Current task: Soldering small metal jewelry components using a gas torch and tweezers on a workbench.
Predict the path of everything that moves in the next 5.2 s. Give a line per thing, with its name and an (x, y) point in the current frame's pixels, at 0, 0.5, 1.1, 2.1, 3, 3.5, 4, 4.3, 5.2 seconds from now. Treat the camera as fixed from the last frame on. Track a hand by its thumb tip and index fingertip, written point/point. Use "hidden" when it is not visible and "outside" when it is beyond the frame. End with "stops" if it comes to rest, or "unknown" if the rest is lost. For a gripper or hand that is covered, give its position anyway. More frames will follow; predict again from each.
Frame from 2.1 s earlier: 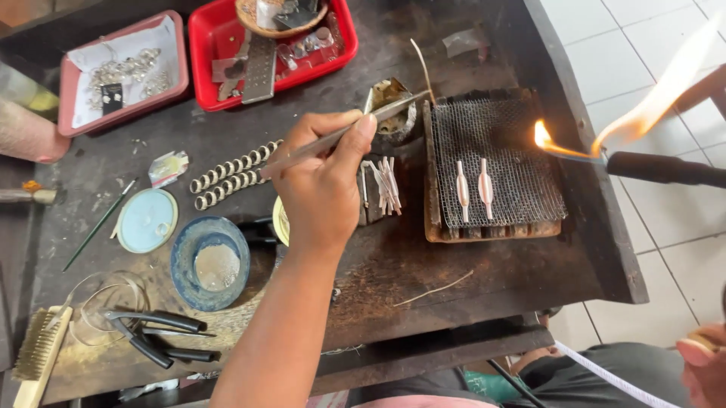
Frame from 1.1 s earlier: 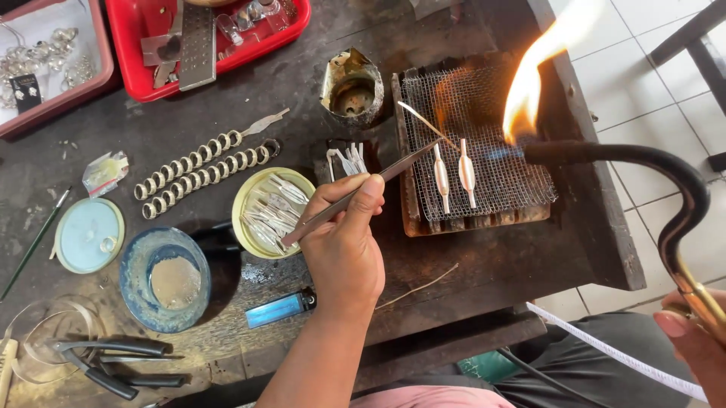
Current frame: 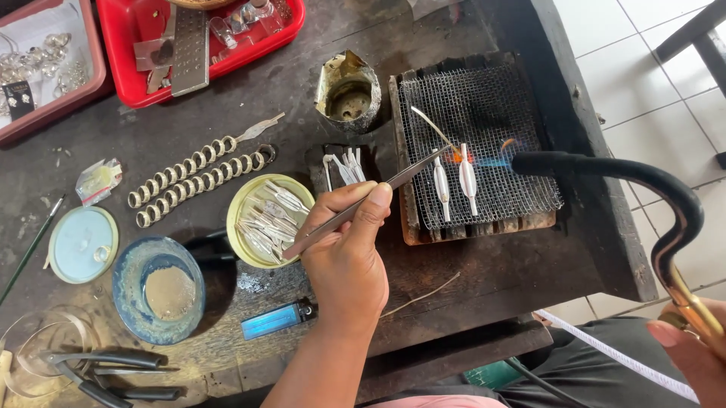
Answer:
metal tweezers: (366, 202) (366, 203) (364, 205) (370, 205) (351, 210) (360, 212) (372, 209) (372, 209) (330, 219)
gas torch with curved black neck: (687, 213) (700, 211) (700, 225) (695, 225) (690, 225) (678, 220) (698, 220) (696, 226) (713, 218)
thin curved solder strip: (434, 127) (436, 128) (437, 127) (442, 132) (421, 130) (433, 130) (444, 133) (445, 133) (403, 129)
left hand: (381, 195)/(376, 189) (381, 197)/(377, 191) (381, 200)/(375, 193) (386, 199)/(379, 194) (365, 206)/(354, 203) (378, 206)/(369, 206) (390, 202)/(383, 200) (391, 202)/(386, 199) (347, 213)/(337, 208)
right hand: (655, 326)/(665, 322) (658, 326)/(669, 320) (661, 336)/(671, 345) (654, 333)/(666, 332) (661, 336)/(673, 333) (654, 333)/(665, 327) (653, 334)/(662, 332) (652, 333)/(660, 335) (664, 335)/(680, 339)

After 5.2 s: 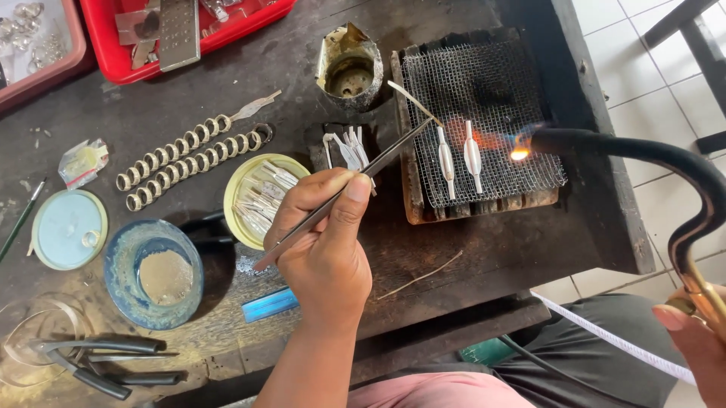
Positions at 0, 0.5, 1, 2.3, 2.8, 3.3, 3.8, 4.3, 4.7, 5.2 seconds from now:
metal tweezers: (344, 194) (326, 201) (318, 204) (325, 203) (318, 269) (329, 278) (355, 249) (364, 216) stops
gas torch with curved black neck: (710, 195) (702, 196) outside (703, 189) (684, 212) (681, 210) (673, 144) (695, 144) stops
thin curved solder strip: (415, 102) (407, 102) (402, 101) (404, 108) (395, 222) (414, 246) stops
left hand: (361, 188)/(351, 183) (342, 193)/(335, 191) (334, 196)/(329, 192) (342, 195)/(336, 193) (327, 261)/(332, 264) (346, 264)/(343, 266) (364, 246)/(358, 235) (382, 207)/(380, 202) stops
right hand: (659, 309)/(673, 312) (650, 323)/(655, 321) (668, 363)/(672, 355) (642, 318)/(643, 327) (637, 313)/(635, 313) (643, 304)/(640, 295) (652, 299)/(641, 298) (663, 315)/(651, 316) (663, 314)/(649, 315) (664, 312)/(648, 322)

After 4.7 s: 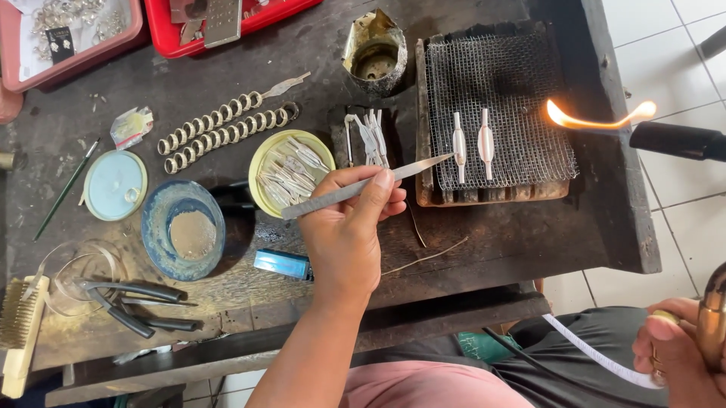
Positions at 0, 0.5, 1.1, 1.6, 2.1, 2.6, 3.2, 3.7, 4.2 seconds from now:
metal tweezers: (368, 185) (367, 182) (369, 180) (372, 179) (390, 223) (267, 165) (388, 172) (395, 172) (397, 169)
gas torch with curved black neck: (709, 145) (709, 146) (704, 142) (703, 143) (710, 256) (640, 127) outside (721, 249) (723, 254)
leaf-shaped silver piece: (459, 147) (460, 149) (462, 148) (465, 146) (473, 140) (360, 144) hidden hidden hidden
left hand: (385, 176)/(385, 172) (382, 175)/(383, 171) (384, 174)/(384, 169) (387, 172)/(386, 169) (409, 209)/(402, 201) (286, 155)/(283, 156) (397, 170)/(400, 164) (412, 167)/(412, 160) (413, 164)/(413, 160)
right hand: (661, 317)/(649, 319) (663, 315)/(647, 326) (661, 315)/(654, 317) (661, 316)/(654, 316) (647, 315)/(636, 327) (664, 306)/(643, 298) (648, 311)/(639, 326) stops

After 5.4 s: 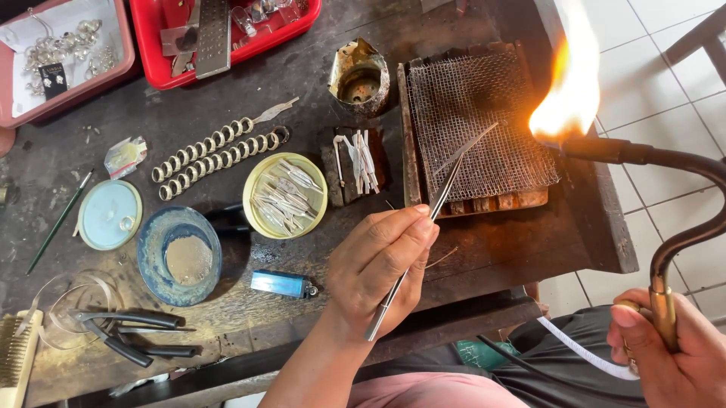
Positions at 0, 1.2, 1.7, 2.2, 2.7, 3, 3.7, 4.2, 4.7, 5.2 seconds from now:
metal tweezers: (414, 249) (261, 212) (326, 329) (360, 388) (364, 372) (366, 373) (338, 361) (302, 310) (392, 211) (335, 207)
gas torch with curved black neck: (709, 224) (620, 134) outside outside (688, 244) (643, 205) hidden hidden hidden hidden
left hand: (436, 234)/(431, 228) (274, 194)/(272, 190) (345, 314)/(339, 307) (373, 386)/(368, 375) (377, 367)/(373, 359) (378, 368)/(376, 356) (348, 358)/(346, 347) (293, 307)/(284, 291) (194, 241)/(194, 222) (265, 270)/(258, 273)
right hand: (621, 307)/(616, 321) (636, 300)/(631, 303) (633, 317)/(611, 309) (605, 318)/(594, 310) (589, 298)/(584, 303) (550, 278)/(552, 284) (532, 321)/(543, 323) (365, 321)/(348, 282) (395, 223)/(404, 197) (322, 206)/(329, 195)

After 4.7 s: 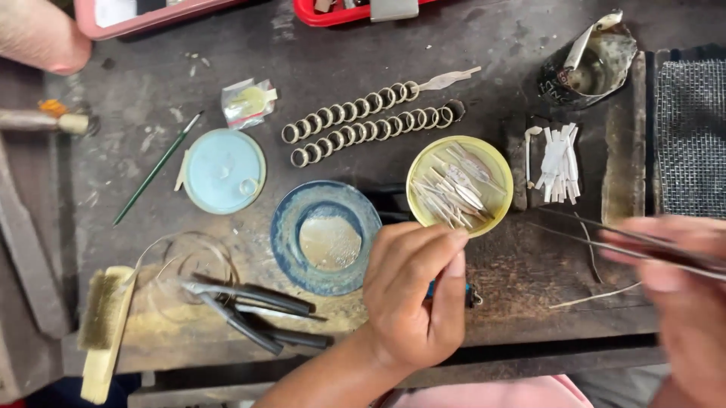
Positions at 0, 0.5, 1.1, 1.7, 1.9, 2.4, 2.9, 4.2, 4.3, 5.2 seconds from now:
metal tweezers: (641, 245) (587, 233) (593, 237) (595, 277) (612, 239) (590, 212) (686, 232) outside outside (581, 246)
leaf-shaped silver piece: hidden (464, 191) (467, 195) (462, 213) (460, 218) (460, 224) (532, 214) (697, 178) stops
left hand: (462, 264)/(467, 241) (540, 311)/(502, 303) (537, 292)/(509, 288) (534, 307)/(507, 304) (546, 343)/(509, 325) (543, 348)/(504, 331) (545, 344)/(524, 328) (580, 356)/(565, 336) (581, 355)/(564, 336) (546, 337)/(507, 332)
right hand: (656, 264)/(662, 232) (553, 225)/(567, 214) (563, 225)/(571, 227) (553, 264)/(575, 288) (598, 227)/(588, 234) (556, 202)/(556, 212) (685, 219)/(670, 231) outside outside (533, 239)/(539, 226)

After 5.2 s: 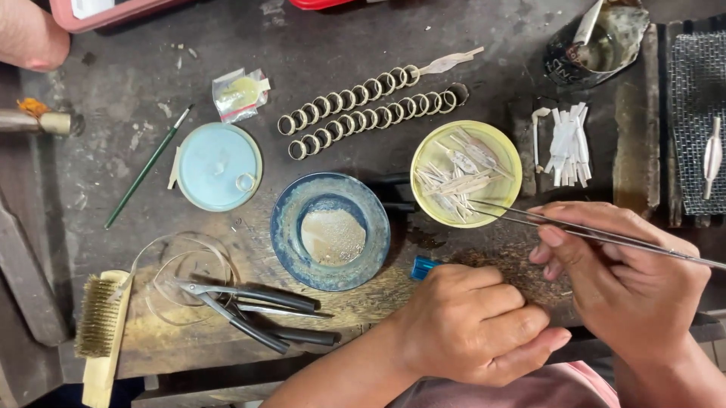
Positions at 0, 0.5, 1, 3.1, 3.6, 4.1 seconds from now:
metal tweezers: (598, 235) (577, 239) (597, 198) hidden (585, 210) (596, 202)
leaf-shaped silver piece: hidden (447, 203) (450, 204) outside hidden hidden
left hand: (567, 332)/(523, 327) (559, 323)/(513, 326) (562, 326)/(517, 326) (585, 336)/(554, 325) (566, 327)/(522, 324) (566, 324)/(517, 325)
right hand: (546, 228)/(552, 215) (530, 224)/(541, 218) (561, 185)/(562, 202) unknown

